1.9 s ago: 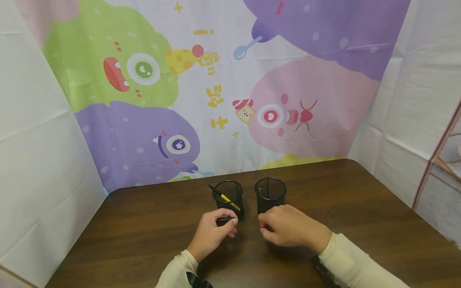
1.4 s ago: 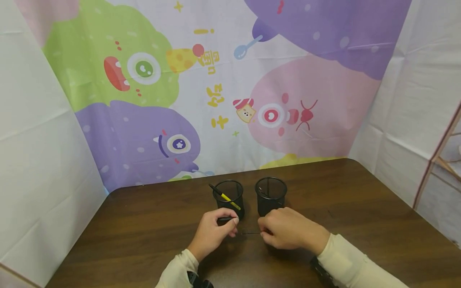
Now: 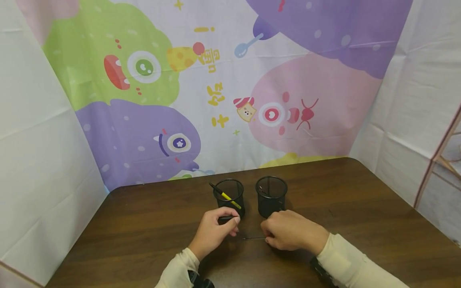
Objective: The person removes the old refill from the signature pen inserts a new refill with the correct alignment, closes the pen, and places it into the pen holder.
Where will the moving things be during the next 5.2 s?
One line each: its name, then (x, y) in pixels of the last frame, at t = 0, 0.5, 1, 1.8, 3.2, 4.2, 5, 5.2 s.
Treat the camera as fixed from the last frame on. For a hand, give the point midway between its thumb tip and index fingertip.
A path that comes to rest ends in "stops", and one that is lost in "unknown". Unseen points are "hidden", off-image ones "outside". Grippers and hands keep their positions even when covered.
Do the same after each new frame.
right hand: (264, 235) (263, 230) (263, 219) (265, 207) (261, 197) stops

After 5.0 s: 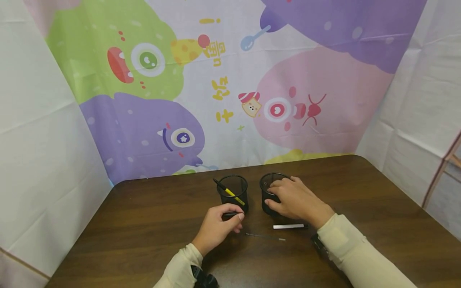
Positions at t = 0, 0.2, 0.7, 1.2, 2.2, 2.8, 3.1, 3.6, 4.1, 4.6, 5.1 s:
thin new pen refill: hidden hidden hidden (265, 177) (262, 180) (260, 193) (257, 201) (254, 207) (251, 211) stops
right hand: (263, 195) (263, 194) (260, 189) (262, 183) (264, 184) (265, 196) (261, 201) (258, 207) (255, 211) stops

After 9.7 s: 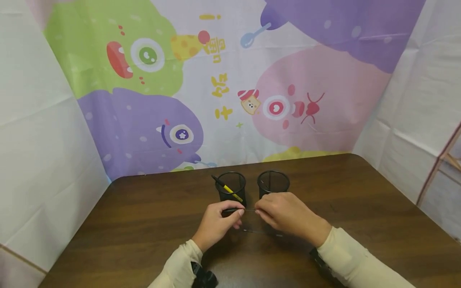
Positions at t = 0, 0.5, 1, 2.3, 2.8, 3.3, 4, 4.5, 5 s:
white pen barrel: hidden hidden (279, 223) (278, 226) (276, 223) (271, 218) (267, 213) (266, 210) (265, 208)
right hand: (254, 207) (257, 207) (268, 206) (279, 222) (280, 220) (275, 217) (270, 213) (269, 211) (268, 209)

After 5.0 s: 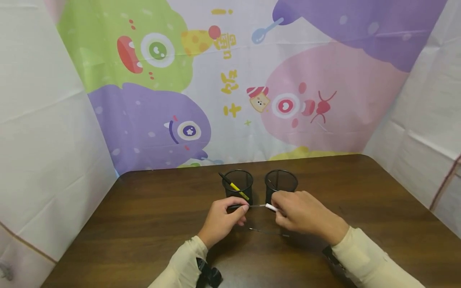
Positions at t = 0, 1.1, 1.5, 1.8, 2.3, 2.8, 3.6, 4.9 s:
right hand: (275, 208) (274, 207) (273, 207) (273, 207) (273, 207) (273, 207) (272, 206) (264, 208)

